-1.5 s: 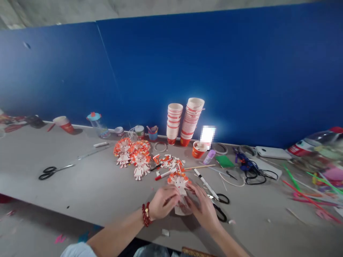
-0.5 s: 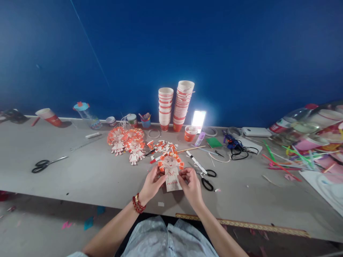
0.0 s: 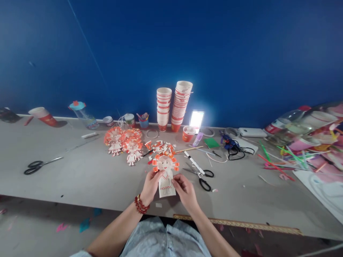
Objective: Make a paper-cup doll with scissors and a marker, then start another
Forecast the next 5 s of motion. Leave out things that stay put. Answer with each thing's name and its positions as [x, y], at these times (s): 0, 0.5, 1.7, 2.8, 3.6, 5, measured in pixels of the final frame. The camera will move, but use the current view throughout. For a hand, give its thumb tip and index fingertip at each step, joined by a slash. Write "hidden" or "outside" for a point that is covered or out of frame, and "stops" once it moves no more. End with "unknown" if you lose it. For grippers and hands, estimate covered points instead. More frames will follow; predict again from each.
paper-cup doll with orange curls and a drawn dress: [166, 173] [167, 176] [160, 170] [160, 163] [163, 166] [164, 167]
black-handled scissors: [200, 176] [200, 176] [204, 183] [179, 192] [180, 198] [180, 198]
left hand: [165, 170]/[165, 174] [165, 174]/[167, 174] [164, 171]/[165, 167] [163, 172]/[161, 163] [165, 175]/[164, 167] [166, 177]/[163, 168]
right hand: [172, 179]/[173, 184] [171, 177]/[169, 175] [211, 188]/[211, 187] [179, 195]/[182, 202] [179, 203]/[187, 207] [176, 207]/[188, 206]

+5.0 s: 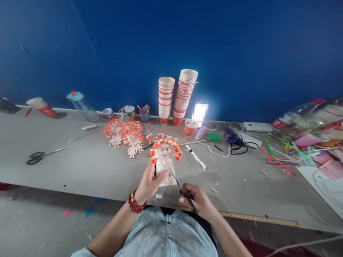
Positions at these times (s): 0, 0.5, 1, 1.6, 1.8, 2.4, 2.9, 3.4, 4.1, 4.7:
paper-cup doll with orange curls and a drawn dress: [165, 161] [165, 161] [164, 161] [164, 161] [164, 161] [164, 161] [167, 163] [167, 164] [170, 168] [170, 167]
left hand: [167, 170]/[165, 162] [167, 170]/[164, 160] [167, 171]/[165, 162] [168, 171]/[167, 163] [169, 171]/[167, 163] [168, 170]/[166, 160] [171, 172]/[170, 165] [171, 173]/[169, 167] [172, 177]/[171, 180] [172, 177]/[171, 180]
right hand: [177, 199]/[189, 199] [178, 196]/[189, 199] [178, 196]/[186, 199] [178, 195]/[186, 200] [178, 195]/[186, 200] [177, 193]/[184, 200] [178, 192]/[186, 200] [180, 194]/[189, 202] [181, 201]/[196, 201] [182, 200]/[197, 201]

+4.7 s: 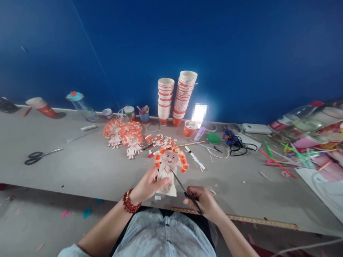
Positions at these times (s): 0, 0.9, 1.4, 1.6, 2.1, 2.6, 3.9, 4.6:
black-handled scissors: [186, 193] [184, 194] [185, 195] [183, 196] [183, 197] [182, 200] stops
left hand: [171, 178]/[169, 182] [164, 168]/[160, 178] [164, 168]/[162, 176] [165, 166]/[164, 175] [165, 167]/[161, 178] [164, 167]/[163, 178] [165, 169]/[165, 180] [165, 169]/[166, 178]
right hand: [181, 201]/[196, 202] [180, 204]/[193, 206] [181, 204]/[196, 205] [181, 205]/[194, 208] [181, 205]/[193, 208] [180, 207]/[188, 211] [177, 204]/[178, 208] [174, 201]/[174, 202]

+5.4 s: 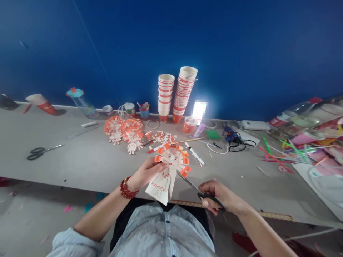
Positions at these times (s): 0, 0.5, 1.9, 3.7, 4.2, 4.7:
paper-cup doll with orange curls and a drawn dress: [168, 170] [168, 173] [170, 175] hidden [171, 168] [176, 167]
black-handled scissors: [199, 192] hidden [197, 190] [199, 187] [196, 185] [200, 165]

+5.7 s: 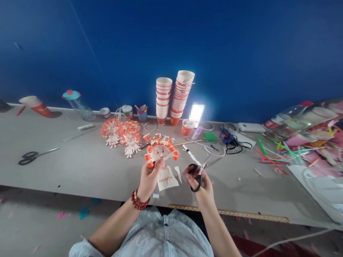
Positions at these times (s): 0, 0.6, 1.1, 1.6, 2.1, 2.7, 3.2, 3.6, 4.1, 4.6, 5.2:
black-handled scissors: [199, 171] [198, 177] [201, 175] [194, 185] [177, 198] [174, 187] [175, 185] stops
left hand: [163, 161]/[163, 164] [166, 168]/[168, 164] [157, 163]/[162, 163] [157, 160]/[158, 160] [158, 159]/[160, 159] [162, 163]/[163, 163] [164, 163]/[166, 164] stops
right hand: [186, 174]/[189, 170] [183, 177]/[187, 175] [187, 175]/[190, 173] [189, 189]/[188, 193] [174, 208]/[175, 210] [169, 194]/[172, 199] [171, 191]/[175, 198] [172, 191]/[179, 197] [172, 190]/[179, 198] [173, 191]/[177, 199] [172, 191]/[181, 198]

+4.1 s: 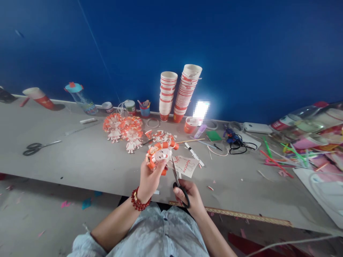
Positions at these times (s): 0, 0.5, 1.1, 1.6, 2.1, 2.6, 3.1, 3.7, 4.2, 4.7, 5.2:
black-handled scissors: [177, 183] [177, 183] [178, 184] [178, 184] [178, 184] [177, 183] [180, 192] [180, 186] [180, 185] [181, 186] [181, 189]
right hand: [173, 188]/[180, 196] [174, 189]/[178, 197] [173, 189]/[182, 196] [174, 189]/[181, 197] [173, 189]/[181, 198] [170, 188]/[179, 195] [179, 196]/[180, 216] [177, 191]/[176, 201] [177, 190]/[180, 201] [177, 191]/[183, 197] [178, 194]/[181, 206]

